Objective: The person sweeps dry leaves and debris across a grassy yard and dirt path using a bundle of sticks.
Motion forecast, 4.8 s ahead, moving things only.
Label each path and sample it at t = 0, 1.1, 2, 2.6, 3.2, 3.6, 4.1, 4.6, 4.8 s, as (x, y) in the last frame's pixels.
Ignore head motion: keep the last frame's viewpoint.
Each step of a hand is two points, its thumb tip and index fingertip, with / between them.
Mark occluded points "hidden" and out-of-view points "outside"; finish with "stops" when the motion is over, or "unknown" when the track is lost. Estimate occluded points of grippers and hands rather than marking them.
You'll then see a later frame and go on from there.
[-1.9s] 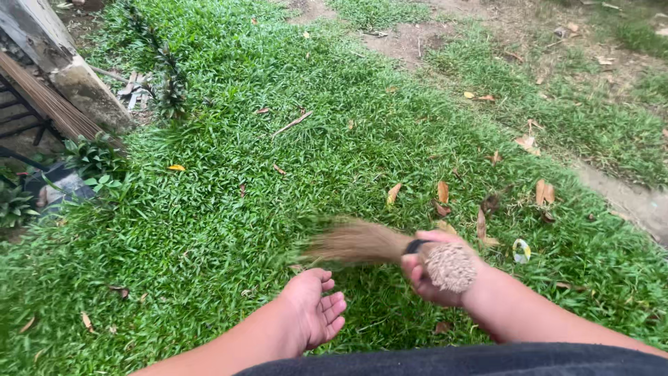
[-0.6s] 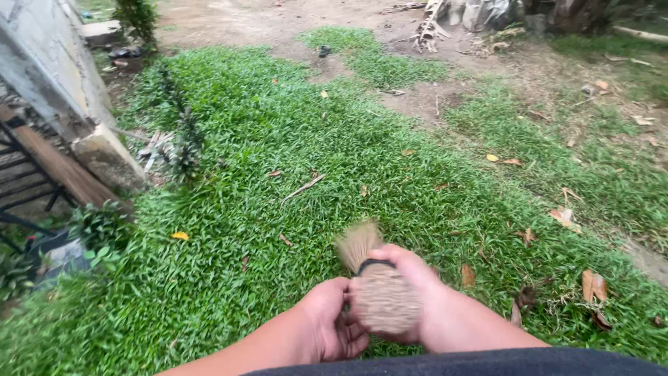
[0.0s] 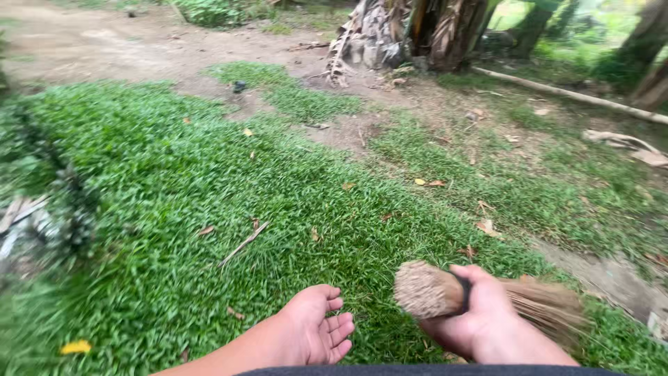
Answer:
stick broom: (485, 300) outside outside outside outside (591, 369) (440, 251) (506, 305) (512, 282)
white and yellow wrapper: (563, 375) (563, 375) (563, 375) (563, 375) (563, 375) (581, 362) (579, 357) stops
dry orange leaf: (442, 309) (442, 309) (442, 309) (442, 309) (442, 309) (442, 309) (454, 303) (468, 297) (478, 290)
left hand: (334, 293)/(340, 303) (373, 317)/(372, 327) outside outside outside (415, 305)/(416, 313) (396, 258)/(398, 263) (381, 247)/(381, 252) (391, 255)/(392, 259)
right hand: (452, 268)/(432, 271) outside outside outside outside (517, 343)/(509, 349) (441, 273)/(427, 284) (497, 310)/(491, 319) (488, 292)/(476, 303)

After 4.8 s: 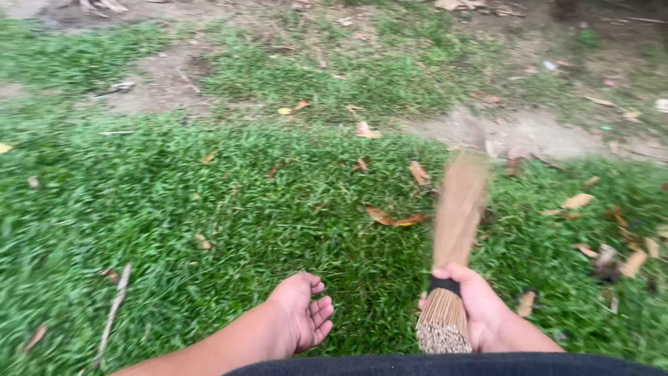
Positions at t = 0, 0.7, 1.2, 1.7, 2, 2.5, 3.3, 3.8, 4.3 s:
stick broom: (453, 245) (444, 192) (415, 198) (463, 229) (549, 240) (451, 230) (487, 158) (462, 143) (499, 153)
dry orange leaf: (380, 216) (380, 216) (380, 216) (380, 216) (380, 216) (392, 169) (410, 96) (364, 90) (364, 90)
left hand: (316, 283)/(319, 289) (343, 231)/(347, 236) (356, 220)/(360, 225) (388, 212)/(390, 217) (377, 238)/(379, 244) (385, 214)/(389, 220) (425, 168)/(429, 171) (415, 150)/(419, 153) (419, 146)/(424, 148)
right hand: (437, 271)/(430, 287) (434, 222)/(429, 235) (412, 220)/(412, 231) (492, 223)/(479, 247) (520, 262)/(514, 275) (454, 236)/(447, 250) (497, 192)/(497, 201) (462, 151)/(459, 163) (518, 146)/(507, 164)

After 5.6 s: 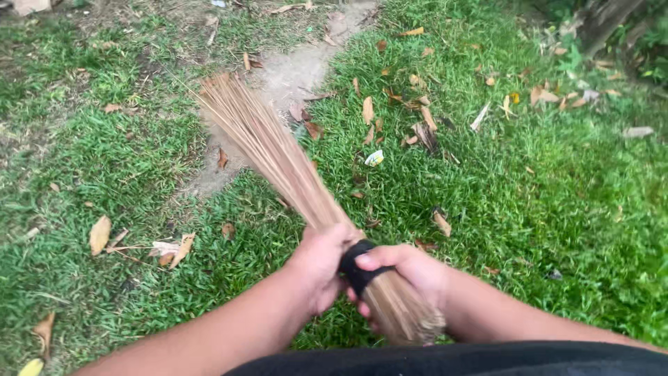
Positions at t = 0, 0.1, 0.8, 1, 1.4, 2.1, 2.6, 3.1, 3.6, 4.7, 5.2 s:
stick broom: (315, 204) (327, 201) (394, 191) (463, 254) (459, 236) (573, 252) outside (665, 242) (560, 248) (418, 189) (414, 191)
left hand: (350, 229)/(357, 233) (363, 227)/(365, 233) (420, 220)/(416, 237) (489, 260)/(480, 286) (484, 255)/(490, 281) (594, 274)/(598, 293) outside outside (592, 270)/(587, 284) (443, 198)/(445, 213) (451, 187)/(448, 212)
right hand: (363, 259)/(355, 290) (371, 263)/(362, 293) (431, 267)/(399, 275) (482, 279)/(457, 299) (488, 263)/(465, 276) (613, 287)/(594, 299) outside/(654, 291) outside (637, 282)/(620, 303) (443, 191)/(423, 212) (448, 176)/(427, 190)

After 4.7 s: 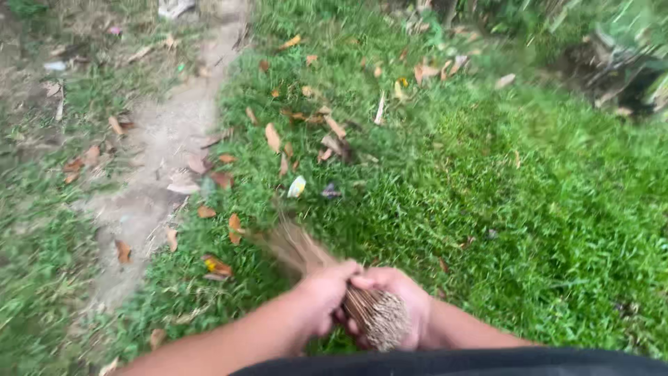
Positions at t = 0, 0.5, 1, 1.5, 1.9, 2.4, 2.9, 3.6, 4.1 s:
stick broom: (329, 274) (324, 282) (236, 189) (282, 214) (188, 323) outside hidden hidden hidden
left hand: (362, 266)/(369, 283) (363, 259)/(372, 281) (297, 221)/(224, 205) (304, 205)/(298, 205) (222, 296)/(226, 294) outside unknown
right hand: (353, 279)/(340, 312) (352, 261)/(335, 287) (304, 256)/(287, 275) (306, 232)/(314, 258) (232, 325)/(238, 353) outside unknown

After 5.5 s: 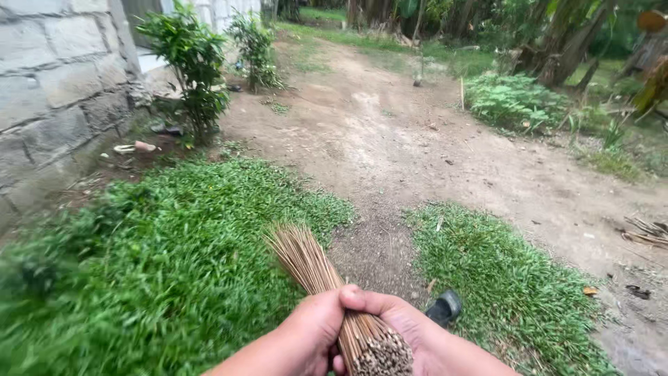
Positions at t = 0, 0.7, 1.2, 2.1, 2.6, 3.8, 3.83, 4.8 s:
stick broom: (334, 292) (364, 122) (356, 87) (375, 53) (380, 48) (386, 37) (386, 38) (398, 49)
left hand: (351, 288)/(368, 305) (372, 126)/(375, 130) (360, 89)/(363, 92) (381, 51)/(380, 54) (383, 49)/(381, 50) (388, 37)/(389, 40) (388, 38)/(389, 41) (397, 44)/(396, 48)
right hand: (341, 300)/(334, 330) (372, 111)/(367, 122) (362, 76)/(359, 81) (375, 47)/(373, 49) (378, 41)/(375, 43) (388, 35)/(384, 38) (389, 38)/(385, 40) (403, 48)/(399, 50)

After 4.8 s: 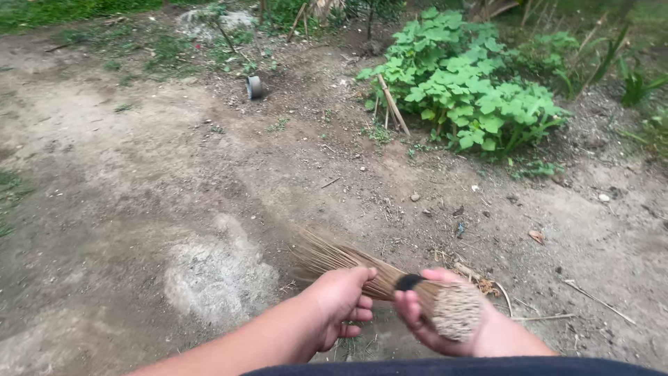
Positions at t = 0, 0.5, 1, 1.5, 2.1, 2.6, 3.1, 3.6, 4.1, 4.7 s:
stick broom: (386, 279) (427, 238) (509, 240) (399, 131) (444, 123) (523, 178) (546, 152) (561, 120) (608, 131) (615, 132)
tangled brown plant debris: (484, 285) (484, 285) (549, 293) (663, 308) outside stops
small blue scrap: (460, 228) (460, 228) (460, 228) (460, 228) (490, 106) (571, 262) stops
left hand: (375, 273)/(377, 286) (395, 215)/(388, 220) (415, 182)/(411, 190) (409, 119)/(406, 125) (408, 116)/(406, 119) (469, 110)/(465, 115) (540, 117)/(531, 127) (575, 112)/(565, 133) (576, 93)/(563, 111) (573, 98)/(565, 107)
right hand: (427, 274)/(403, 296) (433, 212)/(424, 218) (517, 238)/(502, 243) (421, 133)/(403, 139) (445, 118)/(437, 126) (528, 175)/(520, 181) (562, 155)/(553, 162) (566, 118)/(552, 121) (593, 126)/(586, 130) (605, 127)/(595, 136)

